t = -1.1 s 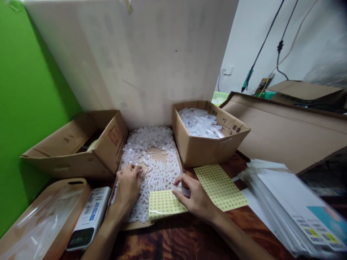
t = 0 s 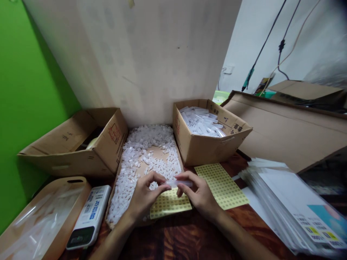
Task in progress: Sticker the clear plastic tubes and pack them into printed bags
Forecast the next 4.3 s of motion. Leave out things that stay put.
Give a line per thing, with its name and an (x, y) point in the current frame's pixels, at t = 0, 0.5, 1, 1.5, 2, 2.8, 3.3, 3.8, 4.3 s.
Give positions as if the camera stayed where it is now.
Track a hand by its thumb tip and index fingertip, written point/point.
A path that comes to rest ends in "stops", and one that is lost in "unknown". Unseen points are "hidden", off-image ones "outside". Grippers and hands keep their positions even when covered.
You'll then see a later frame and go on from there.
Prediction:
folded yellow sticker sheet: (170, 202) (170, 202) (170, 202) (174, 203) (172, 188) (168, 191) stops
clear plastic tube: (179, 184) (178, 184) (176, 183) (180, 185) (193, 175) (182, 194) (182, 195) (180, 198) (178, 202)
left hand: (170, 185)/(164, 185) (168, 181)/(166, 196) (172, 188)/(170, 184) (170, 190)/(170, 195) (164, 191)/(163, 190) (170, 190)/(168, 190) (170, 191)/(168, 190) (169, 192)/(169, 194) (165, 194)/(167, 196)
right hand: (177, 183)/(175, 179) (176, 184)/(176, 182) (179, 180)/(181, 185) (179, 184)/(177, 185) (192, 170)/(190, 171) (178, 190)/(173, 192) (177, 191)/(172, 195) (178, 193)/(171, 196) (175, 196)/(171, 202)

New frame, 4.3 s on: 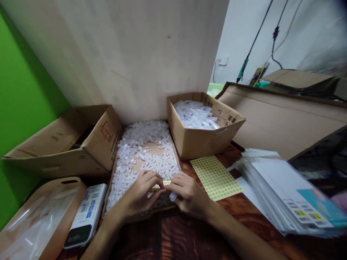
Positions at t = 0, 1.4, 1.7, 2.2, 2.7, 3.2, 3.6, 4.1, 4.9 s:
folded yellow sticker sheet: (164, 184) (163, 188) (164, 186) (160, 189) stops
clear plastic tube: (173, 196) (176, 192) (175, 193) (176, 188) stops
left hand: (161, 189)/(162, 190) (164, 187)/(166, 188) (163, 187)/(165, 190) (163, 189)/(165, 192) (168, 192)/(170, 194) (170, 191)/(170, 193) (171, 191)/(170, 190) (170, 193)/(170, 190) (167, 192)/(169, 192)
right hand: (171, 189)/(167, 196) (171, 187)/(168, 191) (170, 188)/(168, 194) (165, 193)/(166, 189) stops

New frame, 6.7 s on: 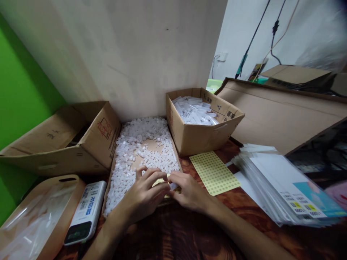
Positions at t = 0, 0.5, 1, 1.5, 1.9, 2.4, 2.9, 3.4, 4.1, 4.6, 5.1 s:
folded yellow sticker sheet: (162, 185) (162, 185) (162, 186) (163, 188) (164, 188) (166, 192) stops
clear plastic tube: (173, 186) (173, 186) (173, 186) (173, 186) (173, 187) (173, 186) (173, 186) (175, 184) (186, 179) stops
left hand: (164, 186)/(169, 188) (166, 187)/(170, 188) (164, 185)/(170, 188) (164, 185)/(169, 189) (162, 186)/(172, 188) (161, 187)/(170, 187) (162, 188)/(170, 188) (164, 187)/(169, 188) (160, 187)/(168, 186) (166, 184)/(166, 184) (168, 180)/(165, 185)
right hand: (168, 191)/(166, 190) (168, 190)/(165, 189) (168, 189)/(165, 189) (169, 189)/(166, 190) (170, 189)/(167, 190) (169, 188)/(166, 189) (169, 188)/(166, 188) (165, 186)/(164, 186) (168, 183)/(172, 186) (169, 180)/(173, 181) (168, 181)/(173, 181)

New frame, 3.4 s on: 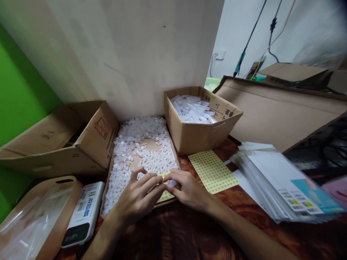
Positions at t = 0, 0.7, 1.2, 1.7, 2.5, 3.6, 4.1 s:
clear plastic tube: (173, 183) (184, 178) (185, 175) (185, 176) (185, 176) (175, 189) (175, 189)
left hand: (162, 187)/(167, 188) (159, 187)/(166, 186) (164, 184)/(164, 184) (166, 180)/(164, 184) (166, 181)/(163, 187) (169, 190)/(170, 195) (168, 191)/(170, 195)
right hand: (164, 186)/(162, 185) (166, 183)/(170, 185) (167, 180)/(172, 180) (167, 180)/(172, 181) (167, 178)/(170, 182) (173, 188)/(168, 188) (174, 189)/(169, 189)

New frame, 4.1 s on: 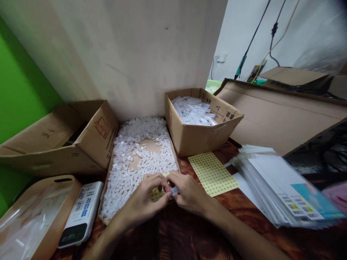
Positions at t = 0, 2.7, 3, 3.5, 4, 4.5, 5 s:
folded yellow sticker sheet: (160, 191) (155, 173) stops
clear plastic tube: hidden hidden hidden (143, 97) (141, 108) (147, 111) (152, 114)
small white plastic tip: hidden hidden (145, 136) (123, 102) (133, 110) (139, 112) (145, 116)
left hand: (167, 192)/(169, 197) (142, 167)/(145, 167) (142, 128)/(143, 132) (123, 101)/(123, 99) (133, 110)/(133, 110) (139, 111)/(139, 111) (144, 115)/(145, 116)

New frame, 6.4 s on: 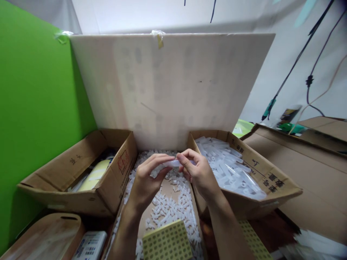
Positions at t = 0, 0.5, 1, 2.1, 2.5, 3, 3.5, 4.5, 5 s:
folded yellow sticker sheet: (166, 243) (166, 243) (166, 243) (152, 160) (148, 165) (177, 149) (170, 157) (176, 172) (175, 173)
clear plastic tube: (172, 163) (173, 162) (177, 164) (182, 168) (182, 166) (195, 158) (198, 163) (180, 173) (177, 174)
left hand: (173, 167)/(173, 160) (169, 162)/(168, 170) (170, 167)/(170, 168) (141, 150)/(137, 150) (142, 148)/(140, 149) (157, 159)/(161, 149) (158, 161)/(161, 162) (165, 169)/(167, 173) (163, 169)/(164, 174)
right hand: (176, 154)/(179, 162) (175, 158)/(179, 164) (176, 154)/(179, 162) (163, 169)/(164, 165) (167, 167)/(162, 159) (176, 156)/(183, 156) (179, 156)/(178, 144) (179, 170)/(169, 174) (178, 171)/(169, 176)

